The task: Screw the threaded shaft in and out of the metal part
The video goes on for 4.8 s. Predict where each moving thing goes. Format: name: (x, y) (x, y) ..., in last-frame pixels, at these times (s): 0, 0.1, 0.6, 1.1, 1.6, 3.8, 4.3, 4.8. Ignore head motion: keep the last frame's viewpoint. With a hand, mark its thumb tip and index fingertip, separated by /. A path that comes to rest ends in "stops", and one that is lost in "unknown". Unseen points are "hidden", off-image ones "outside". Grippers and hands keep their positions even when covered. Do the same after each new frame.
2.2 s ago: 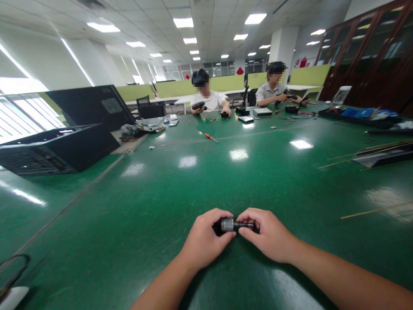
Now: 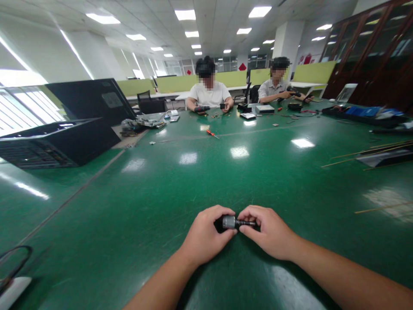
metal cylindrical part with black threaded shaft: (234, 222) (234, 222) (233, 222) (231, 220) (226, 214) hidden hidden (132, 274)
left hand: (233, 231)/(236, 218) (232, 230)/(236, 219) (233, 230)/(236, 218) (232, 229)/(232, 216) (226, 222)/(226, 211) unknown
right hand: (243, 229)/(238, 225) (243, 229)/(238, 226) (243, 227)/(238, 224) (242, 220)/(238, 220) (244, 212)/(240, 211) outside/(223, 295) outside/(224, 298) (239, 301)/(225, 275)

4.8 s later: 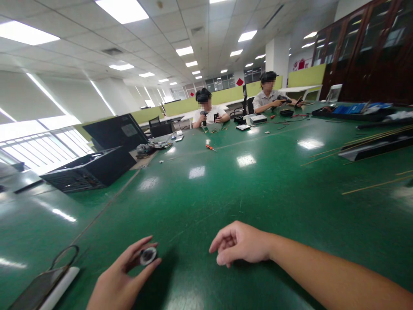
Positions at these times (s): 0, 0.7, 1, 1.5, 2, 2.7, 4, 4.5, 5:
metal cylindrical part with black threaded shaft: (148, 256) (225, 216) (224, 217) (224, 216) (224, 216) stops
left hand: (161, 258)/(154, 240) (225, 223)/(225, 210) (225, 223)/(226, 212) (225, 223)/(225, 211) (225, 223)/(226, 213) (225, 226)/(227, 216) stops
right hand: (217, 268)/(211, 255) (236, 222)/(229, 215) (232, 221)/(228, 218) (231, 219)/(229, 218) (231, 219)/(229, 218) (232, 222)/(230, 221) stops

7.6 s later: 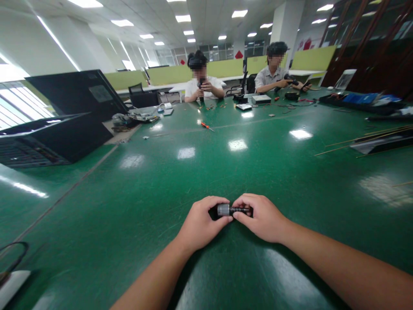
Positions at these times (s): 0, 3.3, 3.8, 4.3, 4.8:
metal cylindrical part with black threaded shaft: (228, 209) hidden hidden hidden (225, 201)
right hand: (236, 215)/(233, 212) (239, 307)/(216, 282) outside/(215, 283) (233, 249)/(223, 235) (243, 210)/(235, 187)

